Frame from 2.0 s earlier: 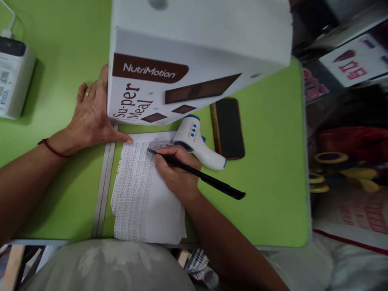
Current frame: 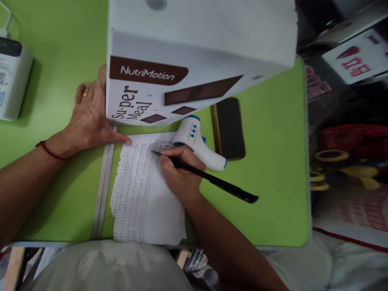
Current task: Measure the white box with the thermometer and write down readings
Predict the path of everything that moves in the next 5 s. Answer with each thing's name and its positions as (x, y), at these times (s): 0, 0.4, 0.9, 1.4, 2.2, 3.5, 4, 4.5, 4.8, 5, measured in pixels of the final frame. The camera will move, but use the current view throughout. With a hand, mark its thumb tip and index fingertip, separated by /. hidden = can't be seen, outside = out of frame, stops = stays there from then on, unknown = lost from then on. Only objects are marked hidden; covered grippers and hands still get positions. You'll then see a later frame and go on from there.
black pen: (205, 175) (204, 176) (200, 176) (198, 177) (200, 178) (205, 177) (197, 178) (200, 178) stops

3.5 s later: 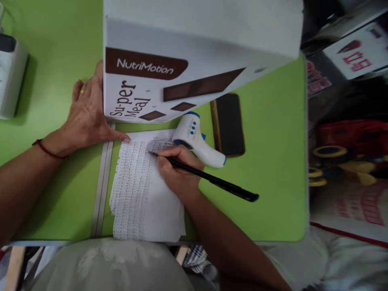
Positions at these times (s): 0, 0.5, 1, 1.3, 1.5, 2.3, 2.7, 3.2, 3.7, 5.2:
left hand: (132, 138)/(120, 76) (133, 145)/(117, 87) (133, 141)/(119, 83) (133, 140)/(118, 83) (134, 141)/(116, 81) (128, 139)/(121, 69) (132, 140)/(121, 77) (134, 141)/(118, 82) (133, 143)/(119, 79) (134, 149)/(116, 89)

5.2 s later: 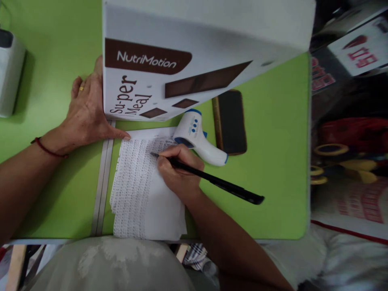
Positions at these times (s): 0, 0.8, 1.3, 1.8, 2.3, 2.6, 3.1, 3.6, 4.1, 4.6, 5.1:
white NutriMotion box: (192, 49) (178, 60) (168, 69) (162, 82) (166, 81) (168, 79) (172, 76) (174, 77) (168, 41) hidden hidden
white and blue infrared thermometer: (199, 139) (194, 131) (325, 133) (205, 135) (199, 135) (201, 135) (199, 136) (191, 140) (186, 148) (194, 144) (194, 144)
black pen: (207, 176) (114, 198) (114, 198) (114, 198) (114, 198) (114, 198) (114, 198) (114, 198) (114, 198) (114, 198) (168, 198)
right hand: (161, 158)/(161, 161) (181, 149)/(178, 129) (227, 153)/(242, 134) (172, 153)/(165, 145) (171, 153)/(161, 147) (171, 154)/(161, 146) (171, 156)/(160, 149) (158, 166)/(155, 146) (189, 157)/(180, 140) (154, 163)/(135, 154) (147, 168)/(138, 171)

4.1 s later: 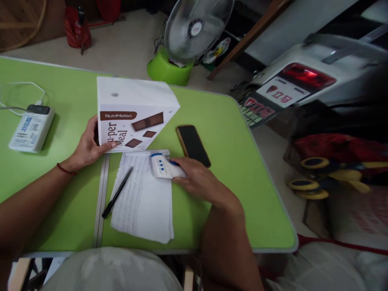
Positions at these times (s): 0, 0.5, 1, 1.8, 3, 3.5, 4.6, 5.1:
white NutriMotion box: (135, 116) hidden hidden (144, 107) stops
black pen: (118, 192) (118, 192) (149, 201) (131, 198) hidden (147, 174) stops
right hand: (173, 176)/(164, 162) (142, 179)/(128, 172) (138, 183)/(132, 187) (119, 202)/(120, 191) unknown

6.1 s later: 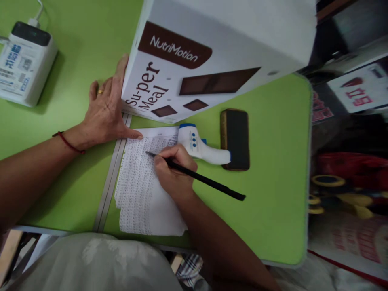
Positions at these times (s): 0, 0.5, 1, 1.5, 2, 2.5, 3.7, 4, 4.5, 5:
left hand: (147, 145)/(134, 77) (146, 145)/(137, 80) (143, 144)/(136, 76) (146, 145)/(134, 84) (144, 145)/(135, 79) (147, 143)/(136, 80) (146, 144)/(136, 79) (144, 145)/(136, 82) (144, 145)/(135, 83) (145, 143)/(133, 85)

